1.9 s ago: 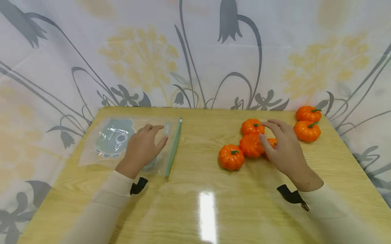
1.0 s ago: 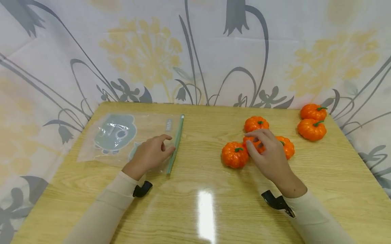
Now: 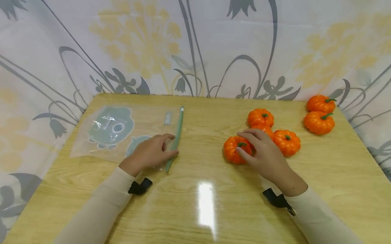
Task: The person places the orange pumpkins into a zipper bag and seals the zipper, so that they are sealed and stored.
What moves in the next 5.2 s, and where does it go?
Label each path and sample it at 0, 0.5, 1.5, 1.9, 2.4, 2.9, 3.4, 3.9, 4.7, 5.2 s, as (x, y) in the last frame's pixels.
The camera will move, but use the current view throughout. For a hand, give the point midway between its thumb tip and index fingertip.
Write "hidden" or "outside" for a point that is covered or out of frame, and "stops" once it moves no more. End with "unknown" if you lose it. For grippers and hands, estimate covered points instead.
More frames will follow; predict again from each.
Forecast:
clear zipper bag with blue cartoon print: (131, 134) (131, 134) (131, 134) (133, 133) (134, 133) (136, 133) (136, 133) (138, 132) (144, 130) (146, 129)

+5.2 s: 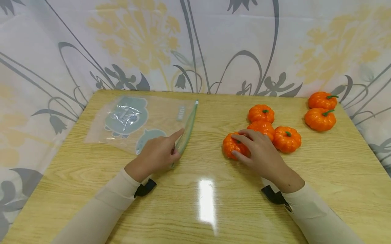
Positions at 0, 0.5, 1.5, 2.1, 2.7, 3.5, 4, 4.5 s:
clear zipper bag with blue cartoon print: (145, 126) (146, 126) (155, 129) (158, 131) (162, 134) (165, 132) (166, 131) (167, 131)
small orange pumpkin: (236, 146) (236, 146) (234, 148) (232, 148) (221, 147) (222, 147) (225, 140) (225, 133)
left hand: (182, 140) (182, 141) (198, 148) (201, 153) (205, 157) (207, 153) (208, 149) (208, 148)
right hand: (233, 144) (233, 145) (232, 148) (230, 148) (219, 147) (219, 148) (224, 141) (225, 135)

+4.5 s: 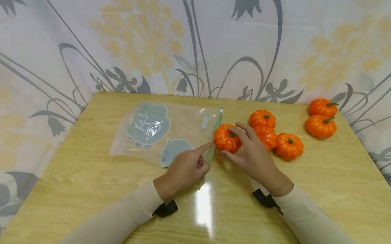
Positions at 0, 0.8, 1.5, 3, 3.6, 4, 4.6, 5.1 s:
clear zipper bag with blue cartoon print: (169, 135) (171, 134) (173, 135) (176, 140) (176, 143) stops
small orange pumpkin: (227, 138) (227, 140) (224, 142) (218, 147) (217, 144) (216, 143) (212, 144) (211, 144)
left hand: (209, 153) (211, 151) (214, 153) (220, 158) stops

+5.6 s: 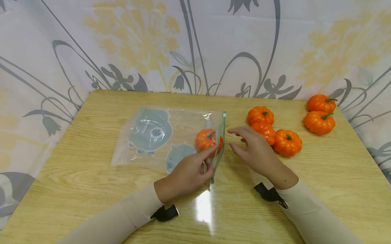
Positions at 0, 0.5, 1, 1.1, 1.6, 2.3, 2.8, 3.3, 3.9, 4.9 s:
small orange pumpkin: (262, 134) (262, 134) (259, 135) (259, 136) (259, 136) (260, 136) (258, 137) (256, 138) (247, 142) (236, 144)
right hand: (230, 138) (241, 131) (247, 130) (249, 130) (252, 135) (253, 138) (254, 138) (251, 138) (243, 141) (233, 144)

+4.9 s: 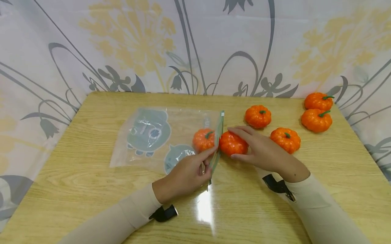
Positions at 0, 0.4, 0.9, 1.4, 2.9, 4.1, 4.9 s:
small orange pumpkin: (205, 141) (205, 141) (202, 141) (199, 141) (191, 140) (187, 139) (185, 136)
small orange pumpkin: (233, 143) (233, 143) (229, 141) (226, 140) (218, 141) (214, 141) (211, 143)
right hand: (231, 143) (231, 142) (230, 140) (228, 139) (225, 140) stops

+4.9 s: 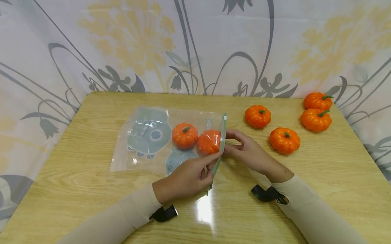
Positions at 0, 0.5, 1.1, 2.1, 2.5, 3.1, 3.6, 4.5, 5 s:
small orange pumpkin: (258, 117) (258, 117) (258, 117) (257, 116) (257, 116) (255, 117) (252, 119) (248, 126) (246, 129)
right hand: (222, 139) (221, 142) (225, 140) (256, 116) (255, 116) (254, 119) (256, 119) (249, 127) (247, 130)

